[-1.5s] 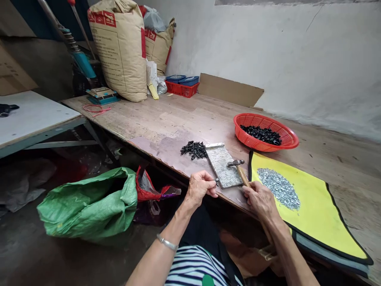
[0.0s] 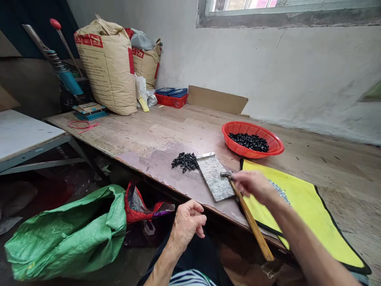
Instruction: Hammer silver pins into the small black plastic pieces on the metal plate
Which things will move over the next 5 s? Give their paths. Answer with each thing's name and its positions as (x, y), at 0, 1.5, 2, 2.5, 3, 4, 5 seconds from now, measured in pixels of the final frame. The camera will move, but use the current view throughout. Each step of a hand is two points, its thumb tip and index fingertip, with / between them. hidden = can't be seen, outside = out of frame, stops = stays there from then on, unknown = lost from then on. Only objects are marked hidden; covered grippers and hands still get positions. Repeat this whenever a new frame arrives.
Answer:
wooden-handled hammer: (246, 212) (246, 212) (246, 212) (246, 212) (246, 212) (246, 212) (243, 201)
small black plastic piece: hidden hidden hidden hidden (202, 190) (211, 204) (216, 202)
left hand: (206, 218)/(204, 213) (187, 175)/(188, 176) (192, 174)/(188, 175) (194, 169)/(190, 170) (205, 190)/(200, 190) (214, 206)/(211, 205) (218, 200)/(211, 199)
right hand: (232, 173)/(238, 180) (273, 192)/(272, 195) (220, 206)/(221, 211) (212, 199)/(213, 205) (216, 198)/(216, 202) (211, 205)/(214, 203) (238, 205)/(242, 204)

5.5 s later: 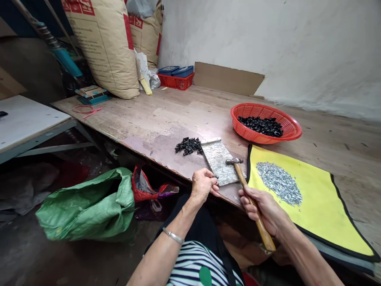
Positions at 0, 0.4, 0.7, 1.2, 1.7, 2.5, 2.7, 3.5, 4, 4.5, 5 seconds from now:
wooden-handled hammer: (250, 199) (244, 200) (239, 201) (261, 199) (246, 200) (237, 201) (247, 201) (244, 192) stops
small black plastic piece: (216, 177) (216, 179) (216, 178) (215, 178) (216, 178) (216, 179) (215, 179) (213, 183) (216, 198) (213, 200) (212, 202)
left hand: (221, 179)/(214, 177) (219, 179)/(214, 177) (217, 181)/(213, 178) (216, 181)/(213, 178) (216, 181)/(213, 178) (217, 181)/(213, 179) (217, 182)/(213, 179) (216, 184)/(208, 183) (218, 203)/(211, 203) (212, 201)/(207, 201) (211, 202)/(209, 201)
right hand: (242, 189)/(241, 195) (245, 207)/(246, 211) (244, 207)/(244, 210) (252, 206)/(256, 195) (248, 208)/(251, 200) (245, 209)/(246, 201) (245, 209)/(247, 200) (239, 187)/(238, 188) (227, 197)/(219, 193) (220, 205)/(213, 201) (215, 199)/(214, 208)

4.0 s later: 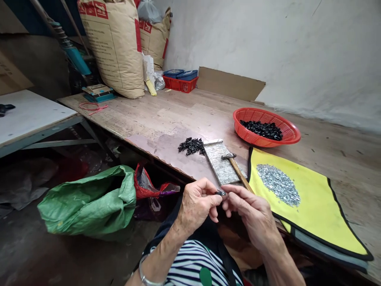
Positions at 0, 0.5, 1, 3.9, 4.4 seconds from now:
small black plastic piece: hidden hidden hidden (206, 164) (225, 178)
left hand: (223, 196)/(217, 197) (217, 195)/(213, 195) (216, 197)/(213, 196) (210, 166)/(202, 165) (229, 181)/(223, 180)
right hand: (231, 192)/(223, 189) (225, 198)/(218, 196) (219, 194)/(218, 204) (282, 184)/(281, 188) (231, 178)/(231, 183)

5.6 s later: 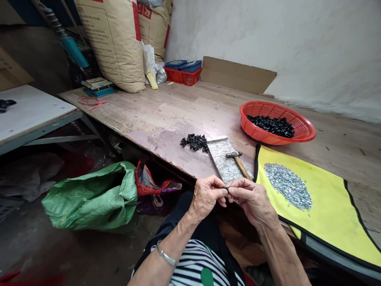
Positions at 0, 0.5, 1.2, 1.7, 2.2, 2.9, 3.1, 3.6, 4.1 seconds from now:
wooden-handled hammer: (246, 175) (251, 182) (255, 196) (255, 198) (254, 199) (240, 198) (252, 194) (248, 180) (251, 189)
small black plastic piece: (226, 188) (221, 178) (220, 175) (220, 176) (221, 176) (219, 174) (219, 175) (218, 186) (220, 194)
left hand: (229, 190)/(225, 190) (223, 179)/(219, 178) (221, 177)/(218, 174) (223, 177)/(219, 175) (223, 178)/(219, 175) (221, 178)/(219, 175) (221, 177)/(218, 174) (220, 190)/(213, 190) (221, 196)/(215, 196)
right hand: (228, 189)/(231, 188) (248, 184)/(252, 185) (252, 204)/(252, 205) (253, 206)/(251, 199) (254, 207)/(255, 197) (249, 207)/(248, 197) (246, 199)/(246, 193) (249, 183)/(246, 183) (222, 196)/(218, 192)

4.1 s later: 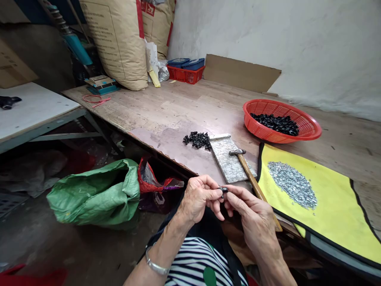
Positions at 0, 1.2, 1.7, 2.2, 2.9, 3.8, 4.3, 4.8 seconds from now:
wooden-handled hammer: (255, 185) (255, 185) (255, 185) (255, 185) (255, 185) (255, 185) (252, 187) (255, 196)
small black plastic piece: hidden hidden hidden hidden (216, 177) (227, 185) (224, 171) (223, 168)
tiny silver pin: hidden hidden hidden (235, 178) (217, 176) hidden hidden hidden
left hand: (225, 192)/(218, 193) (206, 150)/(209, 149) (201, 153)/(204, 152) unknown
right hand: (226, 192)/(221, 189) (277, 172)/(277, 172) (285, 178)/(288, 183) (237, 174)/(237, 180) (219, 176)/(219, 176) (230, 185)/(231, 186) (247, 175)/(249, 175) (244, 178)/(248, 179)

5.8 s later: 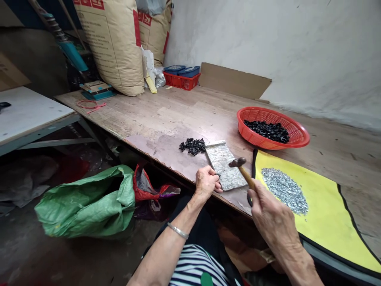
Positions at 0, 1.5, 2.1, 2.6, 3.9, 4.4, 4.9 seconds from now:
wooden-handled hammer: (253, 187) (245, 189) (252, 190) stops
small black plastic piece: (217, 176) (217, 176) (222, 190) (219, 197) (216, 199) (221, 203) hidden
left hand: (222, 176)/(217, 176) (219, 177)/(216, 175) (221, 193)/(218, 194) (219, 199)/(218, 199) (219, 201)/(215, 204) (221, 206)/(220, 208) (196, 178)/(196, 179)
right hand: (253, 190)/(248, 178) (239, 188)/(239, 180) (228, 192)/(222, 191) (223, 205)/(220, 201) (220, 196)/(219, 204) (225, 200)/(227, 207) unknown

